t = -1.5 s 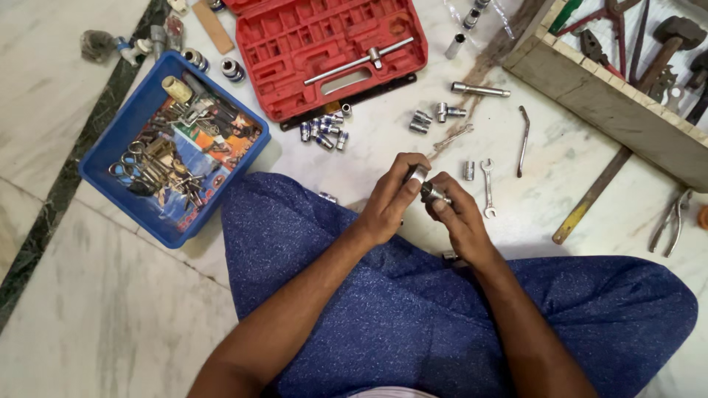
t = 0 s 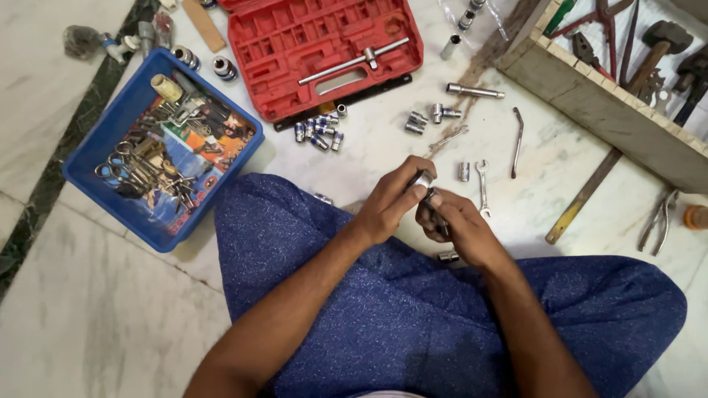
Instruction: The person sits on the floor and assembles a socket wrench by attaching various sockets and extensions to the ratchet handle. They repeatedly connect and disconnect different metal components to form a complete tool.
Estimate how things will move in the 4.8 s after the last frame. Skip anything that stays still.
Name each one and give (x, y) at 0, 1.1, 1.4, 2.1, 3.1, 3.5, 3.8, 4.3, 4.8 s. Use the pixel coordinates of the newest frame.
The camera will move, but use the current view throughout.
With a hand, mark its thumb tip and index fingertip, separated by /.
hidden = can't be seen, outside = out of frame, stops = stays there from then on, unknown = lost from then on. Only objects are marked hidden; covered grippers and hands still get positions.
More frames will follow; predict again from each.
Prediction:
ratchet handle: (419, 182) (410, 190) (406, 190) (389, 172) (379, 183) (404, 175) (374, 186) (397, 171) (404, 177)
chrome universal joint socket adapter: (434, 208) (424, 204) (418, 199) (418, 183) (410, 156) (438, 184) (510, 190) (481, 232) (449, 200)
left hand: (423, 187)/(432, 177) (404, 177)/(415, 192) (397, 173)/(411, 189) (381, 145)/(396, 167) (379, 136)/(385, 150) (419, 172)/(414, 174) (374, 126)/(385, 144) (397, 143)/(402, 162) (404, 155)/(406, 172)
right hand: (435, 196)/(425, 215) (432, 190)/(427, 214) (424, 185)/(426, 210) (454, 158)/(407, 179) (424, 189)/(443, 147) (423, 190)/(424, 168) (498, 191)/(504, 171) (483, 246)/(483, 223) (455, 200)/(445, 193)

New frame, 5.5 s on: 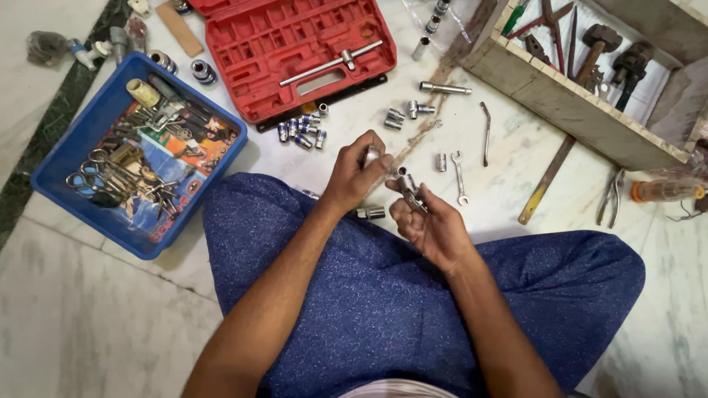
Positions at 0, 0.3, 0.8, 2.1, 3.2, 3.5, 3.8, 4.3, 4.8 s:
ratchet handle: (368, 161) (359, 158) (356, 155) (362, 184) (377, 196) (371, 197) (374, 200) (372, 200) (351, 168)
chrome universal joint socket adapter: (410, 191) (385, 220) (409, 203) (414, 206) (404, 210) (398, 214) (400, 212) (394, 208) (372, 150)
left hand: (390, 156)/(380, 161) (382, 155)/(370, 158) (378, 150)/(368, 158) (367, 150)/(371, 169) (376, 194)/(380, 188) (371, 197)/(374, 191) (375, 202)/(378, 195) (371, 187)/(373, 189) (351, 122)/(364, 137)
right hand: (423, 183)/(386, 185) (388, 219)/(385, 223) (403, 203)/(407, 199) (423, 194)/(397, 204) (397, 221)/(398, 197) (400, 221)/(393, 205) (400, 219)/(396, 204) (385, 217)/(390, 202) (382, 138)/(383, 149)

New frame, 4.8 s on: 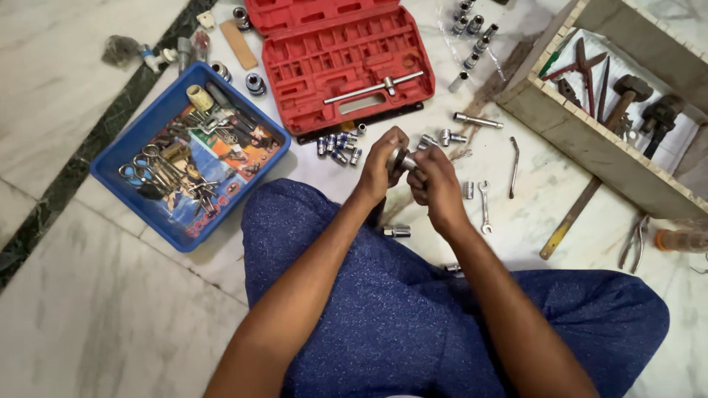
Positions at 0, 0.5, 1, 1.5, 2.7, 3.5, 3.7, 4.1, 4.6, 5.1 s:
ratchet handle: (387, 179) (374, 180) (372, 187) (369, 187) (401, 193) (423, 176) (424, 177) (423, 176) (421, 169) (419, 166)
chrome universal joint socket adapter: (410, 165) (392, 154) (386, 163) (385, 161) (436, 172) (446, 175) (448, 174) (453, 170) (459, 169) (450, 166)
left hand: (393, 136)/(403, 152) (380, 130)/(396, 148) (372, 140)/(390, 156) (370, 138)/(389, 156) (414, 167)/(428, 157) (427, 184)/(415, 172) (426, 185)/(417, 174) (423, 183)/(420, 172) (422, 177)/(420, 169) (426, 171)/(423, 145)
right hand: (421, 154)/(420, 165) (393, 139)/(403, 172) (385, 147)/(399, 180) (386, 153)/(395, 162) (448, 163)/(433, 159) (458, 164)/(447, 162) (458, 163)/(447, 163) (461, 165)/(451, 163) (469, 163)/(461, 161) (441, 172)/(445, 155)

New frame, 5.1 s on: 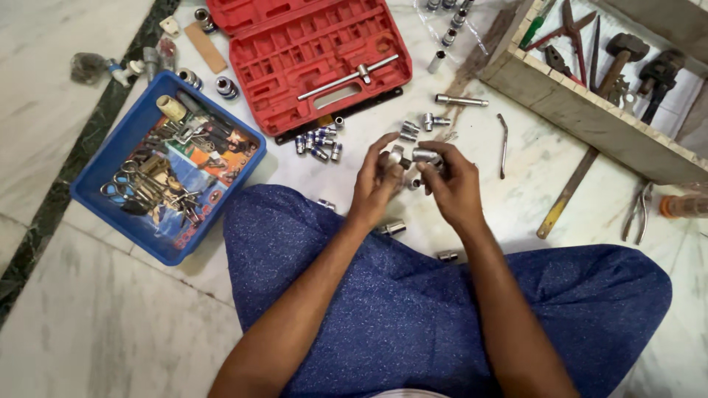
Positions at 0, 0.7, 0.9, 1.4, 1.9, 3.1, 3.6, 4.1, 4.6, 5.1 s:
ratchet handle: (394, 161) (372, 176) (366, 177) (364, 161) (361, 163) (367, 184) (395, 182) (401, 186) stops
chrome universal joint socket adapter: (427, 158) (393, 176) (386, 176) (381, 166) (379, 162) (372, 158) (415, 200) stops
left hand: (400, 167)/(396, 139) (361, 153)/(378, 158) (358, 156)/(374, 159) (353, 146)/(366, 150) (347, 144)/(365, 151) (354, 141)/(367, 154) (392, 164)/(404, 160) (400, 161)/(402, 182) (407, 176)/(403, 185) (407, 173)/(401, 191)
right hand: (418, 165)/(420, 147) (383, 185)/(393, 164) (376, 183)/(385, 163) (371, 173)/(382, 162) (375, 166)/(384, 162) (365, 148)/(377, 163) (418, 177)/(411, 203) (432, 185)/(421, 217) stops

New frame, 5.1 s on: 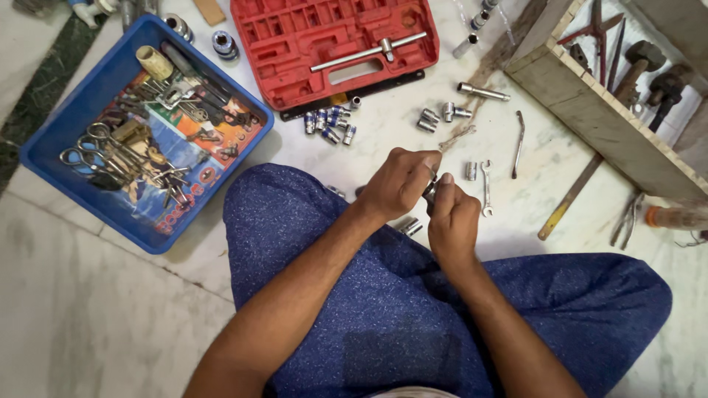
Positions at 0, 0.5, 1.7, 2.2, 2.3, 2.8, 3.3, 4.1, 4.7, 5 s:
ratchet handle: (426, 177) (422, 176) (405, 168) stops
chrome universal joint socket adapter: (431, 193) (451, 211) (461, 229) (455, 228) (459, 229) (466, 262) (462, 293) (467, 280) (451, 281) (413, 237)
left hand: (432, 161)/(419, 179) (426, 157)/(420, 174) (405, 138)/(413, 169) stops
right hand: (447, 176)/(434, 211) (470, 193)/(453, 222) (471, 207)/(450, 241) (479, 212)/(438, 239) (480, 213)/(443, 243) (476, 229)/(449, 279) (460, 267)/(444, 303) (463, 249)/(454, 292) (447, 247)/(437, 293) (436, 220)/(401, 239)

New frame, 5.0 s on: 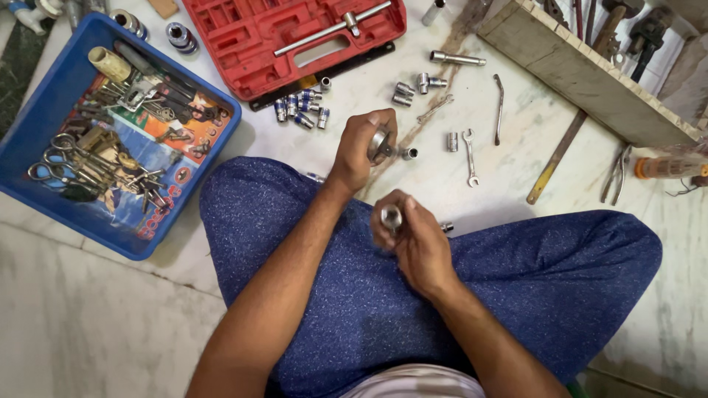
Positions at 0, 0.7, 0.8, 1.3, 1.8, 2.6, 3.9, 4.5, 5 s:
ratchet handle: (377, 146) (391, 155) (392, 156) (384, 151) (383, 152) (362, 141) (356, 149) (351, 160) (350, 161)
chrome universal joint socket adapter: (391, 218) (415, 165) (415, 166) (405, 174) (407, 169) (391, 147) (373, 131) (359, 124) (359, 125)
left hand: (372, 116)/(388, 146) (392, 133)/(396, 156) (393, 134)/(393, 156) (380, 128)/(389, 149) (381, 130)/(384, 151) (352, 120)/(366, 135) (351, 110)/(382, 115) (341, 105)/(374, 104) (342, 102)/(370, 100)
right hand: (411, 198)/(380, 220) (406, 164)/(399, 168) (407, 164)/(400, 170) (400, 190)/(414, 164) (402, 181)/(414, 159) (381, 151)/(388, 139) (374, 121)/(377, 124) (358, 115)/(371, 127) (356, 109)/(366, 126)

